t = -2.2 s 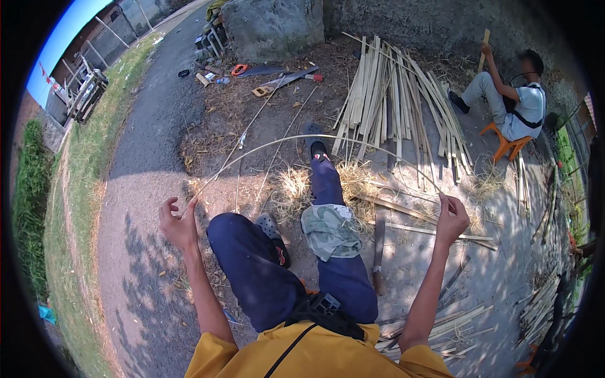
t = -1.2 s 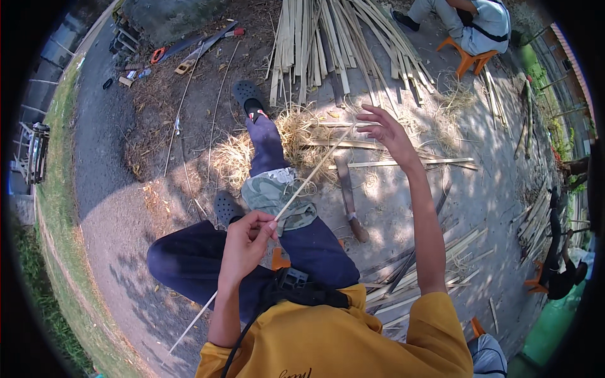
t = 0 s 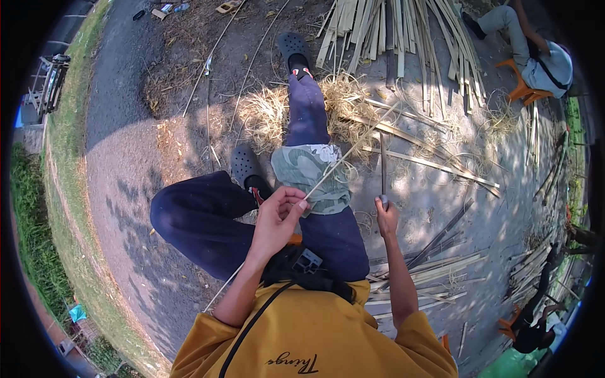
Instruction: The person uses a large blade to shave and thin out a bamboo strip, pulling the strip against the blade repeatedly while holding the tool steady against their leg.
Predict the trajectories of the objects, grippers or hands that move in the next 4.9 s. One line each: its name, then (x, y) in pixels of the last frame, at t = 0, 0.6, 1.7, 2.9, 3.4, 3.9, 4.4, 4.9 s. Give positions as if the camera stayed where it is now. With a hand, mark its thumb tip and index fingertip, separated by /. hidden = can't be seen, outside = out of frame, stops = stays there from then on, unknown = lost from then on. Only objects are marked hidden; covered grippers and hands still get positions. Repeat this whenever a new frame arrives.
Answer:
thin bamboo strip: (305, 198) (311, 194) (315, 197) (316, 197) (303, 217) (254, 259) (242, 249) (317, 190)
machete with wooden handle: (384, 177) (337, 145) (282, 177) (277, 183) (290, 167) (287, 163) (279, 179) (275, 169)
left hand: (305, 201)/(303, 196) (309, 192)/(306, 182) (313, 200)/(311, 201) (310, 200)/(308, 201) (304, 218)/(300, 222) (242, 271)/(238, 276) (227, 266)/(221, 268) (312, 197)/(309, 199)
right hand: (375, 199)/(381, 207) (358, 207)/(367, 196) (323, 206)/(337, 194) (316, 208)/(337, 196) (325, 195)/(344, 190) (323, 192)/(341, 184) (325, 219)/(341, 204) (311, 196)/(333, 186)

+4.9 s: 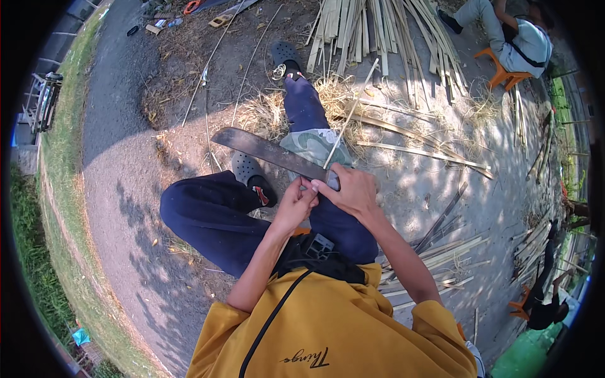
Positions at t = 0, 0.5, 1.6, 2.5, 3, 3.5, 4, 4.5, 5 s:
thin bamboo strip: (320, 177) (311, 198) (286, 232) (314, 187) (307, 194) (280, 243) (248, 269) (227, 255) (240, 217)
machete with wooden handle: (281, 157) (288, 147) (289, 142) (282, 153) (280, 150) (284, 143) (282, 144) (300, 134) (416, 138)
left hand: (316, 184)/(313, 186) (313, 198)/(307, 201) (284, 237)/(277, 240) (315, 184)/(309, 190) (307, 195)/(302, 200) (280, 247)/(274, 251) (236, 284)/(229, 288) (202, 295)/(197, 296) (233, 227)/(227, 231)
right hand: (315, 181)/(334, 172) (321, 171)/(340, 166) (324, 167)/(341, 167) (315, 174)/(337, 170) (312, 173)/(333, 168) (317, 166)/(336, 166) (314, 168)/(335, 168) (331, 164)/(339, 170) (406, 159)/(395, 174)

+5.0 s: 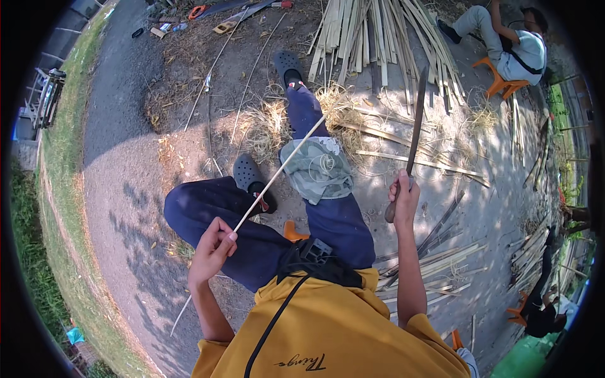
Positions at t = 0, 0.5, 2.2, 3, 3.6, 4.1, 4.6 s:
thin bamboo strip: (242, 221) (260, 190) (260, 213) (269, 199) (278, 172) (273, 86) (282, 87)
machete with wooden handle: (414, 146) (361, 154) (360, 189) stops
left hand: (235, 230)/(229, 235) (249, 208)/(245, 214) (256, 214)/(252, 215) (198, 229)/(169, 197) (138, 225)/(132, 218) (149, 194)/(141, 195) (157, 183)/(153, 182)
right hand: (404, 167)/(393, 181) (362, 184)/(374, 189) (391, 156)/(398, 150) (436, 148)/(438, 145) (439, 142)/(446, 133) (437, 135)/(451, 127) (437, 143)/(460, 125)

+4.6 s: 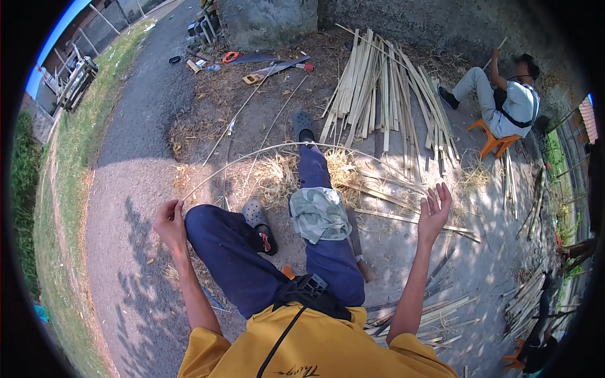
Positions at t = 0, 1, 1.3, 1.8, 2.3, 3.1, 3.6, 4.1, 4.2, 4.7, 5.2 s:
thin bamboo strip: (302, 143) (300, 110) (305, 96) (304, 87) (298, 215) (300, 233) (300, 233) (301, 235) (298, 238) (292, 246) (292, 247)
machete with wooden handle: (354, 240) (354, 240) (354, 240) (354, 240) (354, 240) (354, 240) (354, 243) (357, 243) (354, 242) (363, 239) (399, 235)
left hand: (178, 200)/(174, 198) (168, 193)/(165, 194) (171, 190)/(169, 191) (170, 190)/(171, 186) (142, 231)/(139, 224) (296, 234)/(298, 233) (305, 233)/(304, 232) (305, 232)/(307, 229) (302, 235)/(304, 229) (302, 255)/(295, 236) (294, 248)/(293, 246)
right hand: (425, 198)/(444, 182) (432, 193)/(433, 191) (432, 190)/(434, 188) (436, 194)/(443, 178) (448, 207)/(448, 206) (388, 188)/(382, 189) (356, 270)/(369, 265) (357, 271)/(370, 264) (354, 272)/(366, 264) (363, 255)/(370, 256) (400, 259)/(391, 264)

